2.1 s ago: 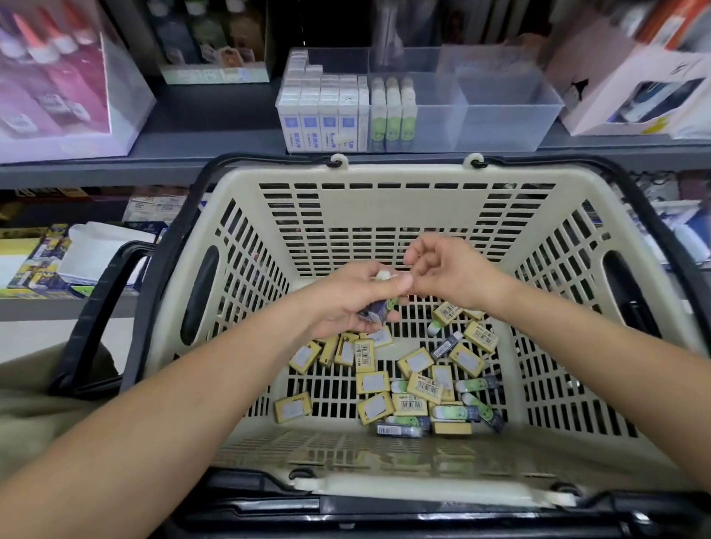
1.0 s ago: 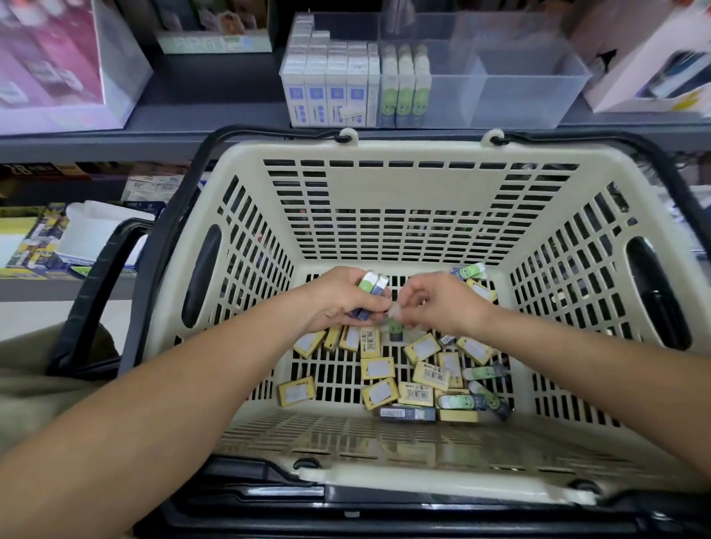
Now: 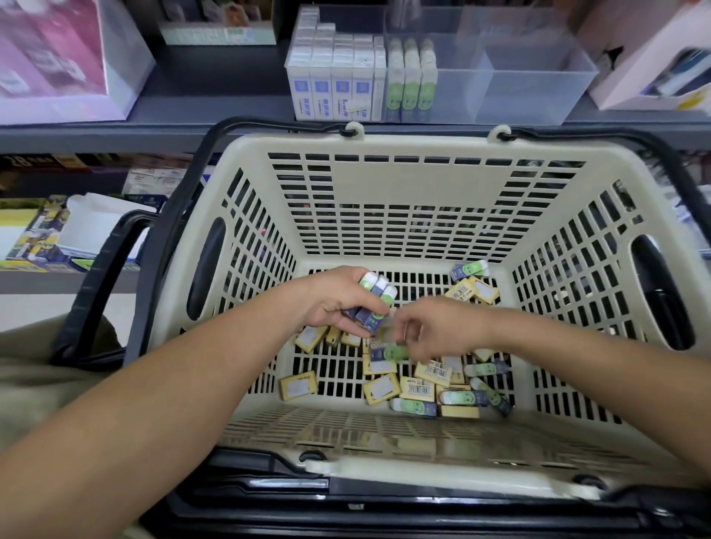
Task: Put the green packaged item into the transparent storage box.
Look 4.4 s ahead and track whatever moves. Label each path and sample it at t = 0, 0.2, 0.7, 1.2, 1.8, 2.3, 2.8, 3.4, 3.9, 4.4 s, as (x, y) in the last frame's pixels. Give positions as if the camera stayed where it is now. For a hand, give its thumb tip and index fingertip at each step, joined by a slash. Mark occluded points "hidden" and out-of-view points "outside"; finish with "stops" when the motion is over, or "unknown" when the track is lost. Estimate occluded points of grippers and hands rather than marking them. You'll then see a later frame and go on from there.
green and navy packaged eraser: (363, 291) (368, 290) (362, 274) (368, 290) (367, 294) (367, 295) (368, 281) (380, 290) (375, 287) (376, 279)
green and navy packaged eraser: (380, 307) (379, 297) (377, 277) (380, 296) (379, 300) (380, 302) (382, 283) (393, 296) (388, 292) (389, 280)
green and navy packaged eraser: (390, 352) (390, 314) (389, 283) (390, 304) (389, 309) (390, 310) (393, 286) (398, 304) (392, 299) (391, 286)
green and navy packaged eraser: (413, 407) (413, 407) (413, 407) (413, 407) (409, 415) (423, 419) (406, 290) (410, 305) (403, 302) (407, 286)
green and navy packaged eraser: (462, 397) (462, 397) (462, 397) (462, 397) (462, 397) (462, 397) (462, 397) (462, 397) (460, 406) (429, 276)
left hand: (387, 314)/(384, 296) (390, 304)/(392, 294) (401, 285)/(398, 273) (404, 312)/(399, 295) (400, 316)/(400, 296) (398, 320)/(399, 300) (408, 281)/(409, 276) (421, 301)/(416, 292) (417, 299)/(412, 290) (418, 287)/(413, 277)
right hand: (400, 356)/(394, 347) (396, 308)/(393, 299) (405, 294)/(407, 287) (427, 383)/(407, 386) (420, 408)/(420, 403) (410, 422)/(413, 414) (406, 283)/(410, 275) (477, 379)/(476, 369) (476, 415)/(471, 395) (424, 283)/(428, 296)

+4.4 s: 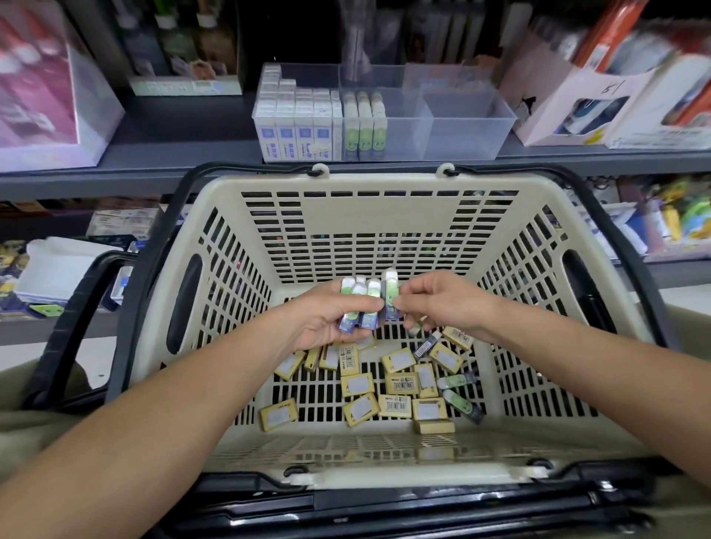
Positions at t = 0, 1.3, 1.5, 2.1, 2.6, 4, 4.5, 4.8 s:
green and navy packaged eraser: (347, 302) (343, 290) (339, 282) (314, 113) (320, 106) (319, 114) stops
green and navy packaged eraser: (358, 301) (357, 289) (351, 280) (327, 124) (330, 119) (330, 127) stops
green and navy packaged eraser: (360, 307) (367, 294) (362, 286) (329, 104) (334, 100) (332, 108) stops
green and navy packaged eraser: (371, 304) (374, 296) (368, 285) (346, 120) (348, 106) stops
green and navy packaged eraser: (390, 295) (378, 296) (375, 284) (371, 96) (365, 82) (344, 86) (343, 84) (342, 75)
green and navy packaged eraser: (457, 380) (420, 349) (408, 313) (418, 95) (395, 119) (393, 114) (391, 122) (391, 122)
left hand: (385, 307)/(380, 298) (385, 297)/(368, 275) (383, 289)/(368, 271) (364, 128)/(345, 110) (364, 129)/(350, 101) (360, 117)/(349, 118) (362, 126)/(346, 116) (362, 128)/(345, 119)
right hand: (390, 303)/(395, 314) (430, 356)/(428, 351) (406, 313)/(393, 297) (420, 92)/(425, 89) (396, 110)/(391, 114) (390, 99)/(394, 98) (383, 81)/(377, 90) (339, 105)/(351, 92)

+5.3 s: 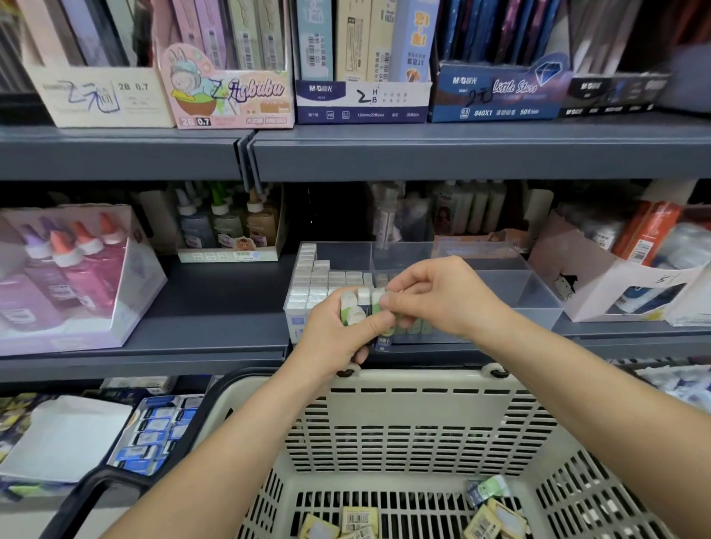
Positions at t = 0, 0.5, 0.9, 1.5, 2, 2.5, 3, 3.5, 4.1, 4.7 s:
green and navy packaged eraser: (363, 300) (357, 304) (359, 304) (366, 308) (368, 307) (367, 308) (372, 306) (375, 303) (438, 252) (421, 278)
green and navy packaged eraser: (375, 311) (372, 318) (375, 315) (413, 272) (431, 257) (433, 254) (422, 282) hidden hidden hidden
green and navy packaged eraser: (383, 317) (430, 286) (425, 294) hidden hidden hidden hidden hidden hidden hidden
left hand: (387, 312)/(377, 304) (369, 311)/(371, 307) (370, 310)/(373, 302) (377, 305)/(381, 298) (374, 312)/(386, 290) (371, 312)/(376, 300) (375, 307)/(374, 296) (385, 312)/(378, 295) (379, 298)/(381, 307) (378, 318)/(375, 295)
right hand: (380, 300)/(389, 300) (432, 274)/(430, 269) (424, 281)/(418, 288) (421, 256)/(420, 258) (440, 246)/(431, 246) (440, 239)/(436, 240) (427, 273)/(418, 275) (384, 269)/(398, 292) (439, 247)/(439, 247) (424, 271)/(424, 268)

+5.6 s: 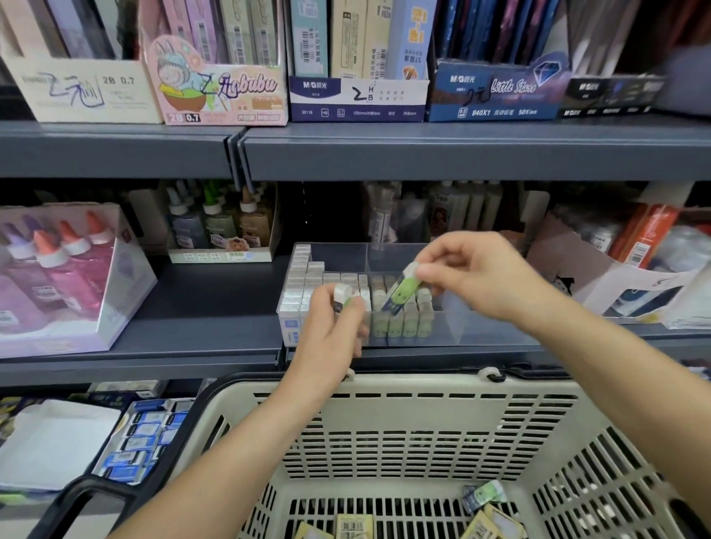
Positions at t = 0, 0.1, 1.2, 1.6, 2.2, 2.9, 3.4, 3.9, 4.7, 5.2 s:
green and navy packaged eraser: (341, 296) (348, 297) (396, 325) (458, 272) (438, 305) hidden hidden hidden hidden hidden
green and navy packaged eraser: (403, 289) (438, 270) (440, 307) (441, 319) stops
green and navy packaged eraser: hidden hidden hidden hidden hidden outside outside outside (400, 532) (405, 517)
green and navy packaged eraser: hidden hidden hidden hidden hidden hidden outside outside outside (384, 499)
left hand: (363, 304)/(358, 303) (356, 303)/(359, 304) (393, 330)/(401, 308) (386, 327)/(393, 311) (389, 333)/(397, 323) outside outside (431, 507)/(431, 506) (415, 505)/(416, 511) (419, 489)/(414, 488)
right hand: (416, 268)/(420, 271) (444, 250)/(454, 255) (398, 310)/(393, 307) (458, 258)/(457, 260) (443, 288)/(429, 291) outside outside outside/(522, 534) (483, 535)/(470, 526) (428, 500)/(428, 515)

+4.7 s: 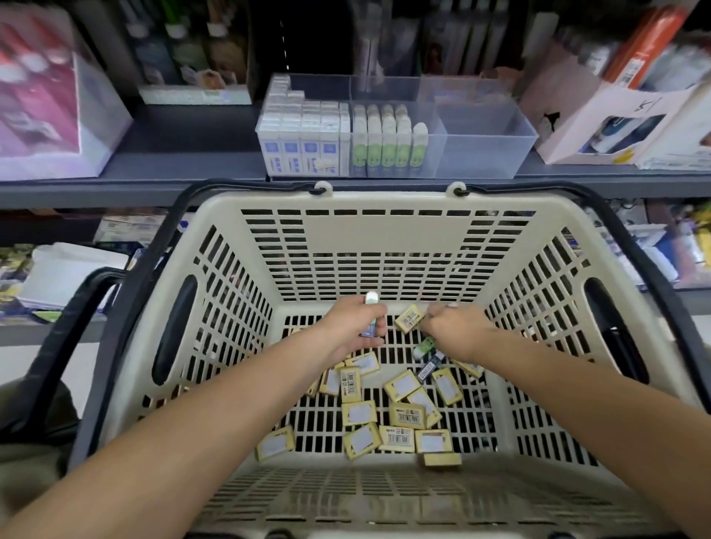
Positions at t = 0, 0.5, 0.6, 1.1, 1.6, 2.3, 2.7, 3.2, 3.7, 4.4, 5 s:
green and navy packaged eraser: (370, 315) (374, 303) (377, 309) (359, 306) (373, 323) (368, 326) (370, 317) (367, 303) (370, 281) (360, 106) (352, 119)
green and navy packaged eraser: (423, 348) (359, 300) (362, 305) (348, 299) (365, 317) (359, 320) (360, 311) (356, 299) (357, 274) (343, 114) (336, 127)
green and navy packaged eraser: (430, 366) (430, 366) (430, 366) (430, 366) (430, 366) (381, 336) (383, 324) (383, 308) (384, 286) (377, 129) (373, 142)
green and navy packaged eraser: hidden hidden hidden (430, 320) (383, 317) (375, 323) (375, 315) (373, 302) (375, 281) (363, 111) (361, 125)
green and navy packaged eraser: hidden hidden hidden hidden hidden hidden (439, 311) (432, 336) (405, 319) (435, 96) (416, 129)
left hand: (385, 307)/(385, 310) (389, 294)/(385, 295) (391, 300)/(384, 299) (379, 303)/(369, 300) (396, 329)/(394, 319) (396, 328)/(392, 322) (394, 324)/(387, 305) (393, 310)/(383, 291) (394, 283)/(389, 268) (381, 130)/(372, 108) (376, 141)/(370, 128)
right hand: (439, 335)/(430, 331) (396, 303)/(395, 312) (427, 295)/(421, 306) (434, 317)/(435, 317) (428, 343)/(417, 335) (389, 324)/(390, 317) (462, 307)/(445, 305) (431, 335)/(445, 340) (410, 317)/(408, 309) (443, 85)/(442, 81) (416, 113)/(410, 117)

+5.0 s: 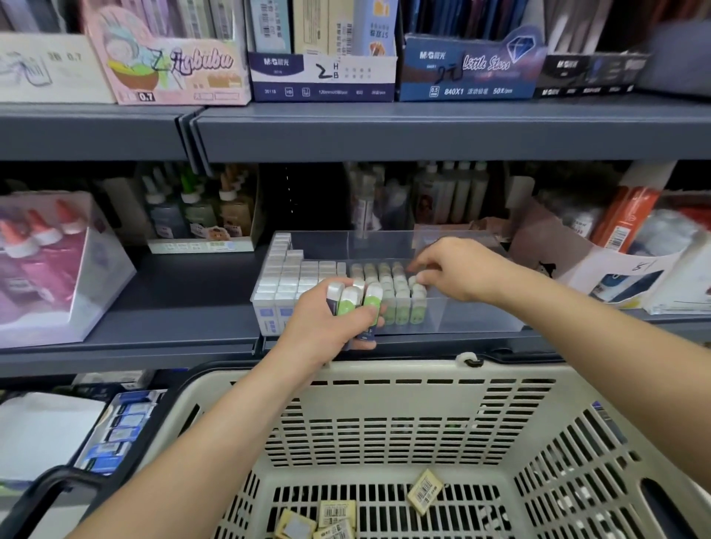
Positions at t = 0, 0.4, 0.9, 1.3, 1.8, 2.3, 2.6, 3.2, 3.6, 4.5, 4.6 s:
green and navy packaged eraser: (349, 302) (345, 299) (343, 300) (346, 303) (343, 300) (343, 300) (342, 299) (345, 296) (343, 293) (384, 292) (421, 255)
green and navy packaged eraser: (371, 306) (386, 290) (419, 263) (416, 278) (417, 280) hidden hidden hidden hidden hidden hidden
green and navy packaged eraser: (359, 290) (362, 291) (358, 293) (368, 298) (367, 296) (366, 294) (406, 244) (419, 253) (410, 266) hidden hidden
left hand: (374, 309)/(368, 292) (373, 305)/(370, 292) (367, 306)/(360, 291) (373, 305)/(366, 291) (371, 304)/(365, 289) (372, 304)/(365, 290) (373, 296)/(357, 296) (358, 288)/(354, 297) (357, 298)/(357, 286) (363, 296)/(372, 285) (358, 292)/(369, 285)
right hand: (414, 272)/(407, 272) (390, 275)/(391, 274) (417, 255)/(416, 253) (415, 265)/(408, 269) (409, 267)/(409, 273) (370, 285)/(363, 279) (416, 225)/(417, 225) (424, 241)/(419, 240) (409, 257)/(407, 255) (394, 263)/(395, 264) (424, 238)/(425, 239)

